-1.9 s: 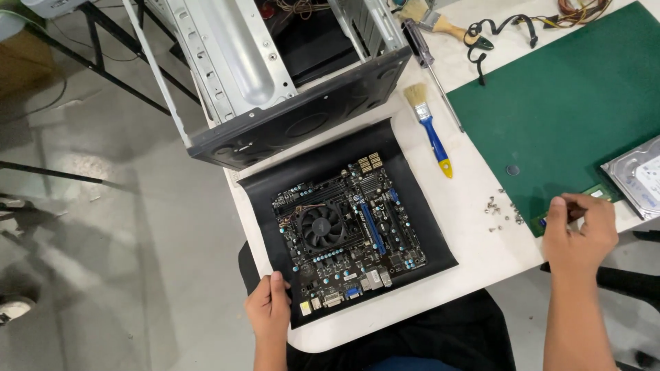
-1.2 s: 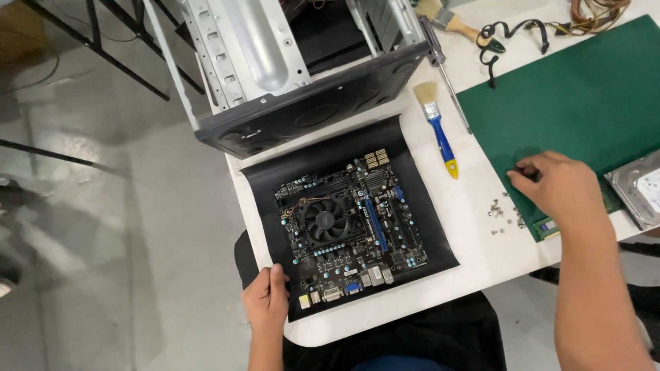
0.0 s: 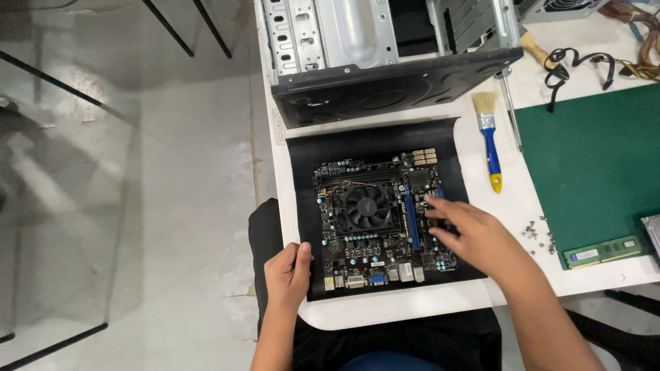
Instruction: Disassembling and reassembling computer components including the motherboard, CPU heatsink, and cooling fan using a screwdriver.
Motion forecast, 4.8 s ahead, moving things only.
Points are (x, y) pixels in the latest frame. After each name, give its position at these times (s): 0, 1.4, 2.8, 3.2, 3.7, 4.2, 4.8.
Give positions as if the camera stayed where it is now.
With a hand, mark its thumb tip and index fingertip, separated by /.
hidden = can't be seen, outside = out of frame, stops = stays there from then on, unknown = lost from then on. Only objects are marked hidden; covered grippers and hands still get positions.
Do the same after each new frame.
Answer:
silver coin cell battery: (428, 198) (424, 224) hidden (425, 222) stops
left hand: (305, 247)/(298, 272) (304, 245)/(311, 264) (307, 247)/(303, 270) (308, 244)/(312, 265) (311, 244)/(310, 267) stops
right hand: (433, 236)/(427, 198) (428, 223)/(426, 222) (435, 221)/(420, 218) (435, 216)/(422, 210) (429, 223)/(427, 224) (429, 225)/(430, 226) (425, 227)/(424, 218)

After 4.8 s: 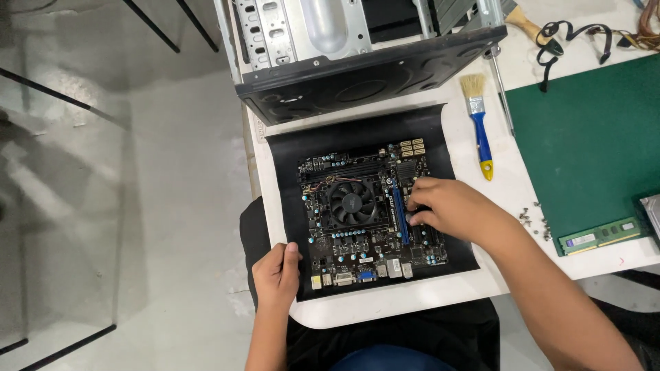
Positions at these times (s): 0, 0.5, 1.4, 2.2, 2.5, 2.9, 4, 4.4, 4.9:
green RAM stick: (600, 236) (600, 236) (600, 236) (605, 244) (589, 220) (348, 172) (316, 172) (333, 169) (334, 173)
left hand: (291, 246)/(291, 271) (291, 247)/(291, 271) (280, 254)/(303, 269) (283, 244)/(302, 263) (278, 243)/(299, 263) (318, 185)/(316, 167) (300, 177)/(299, 170) (302, 177)/(301, 172) (304, 182)/(305, 175)
right hand: (412, 221)/(411, 212) (415, 215)/(428, 219) (566, 174)/(549, 176) (588, 252)/(594, 244) (574, 223)/(579, 215) (368, 169)/(366, 162) (328, 170)/(325, 167) (356, 158)/(354, 153) (368, 171)/(362, 164)

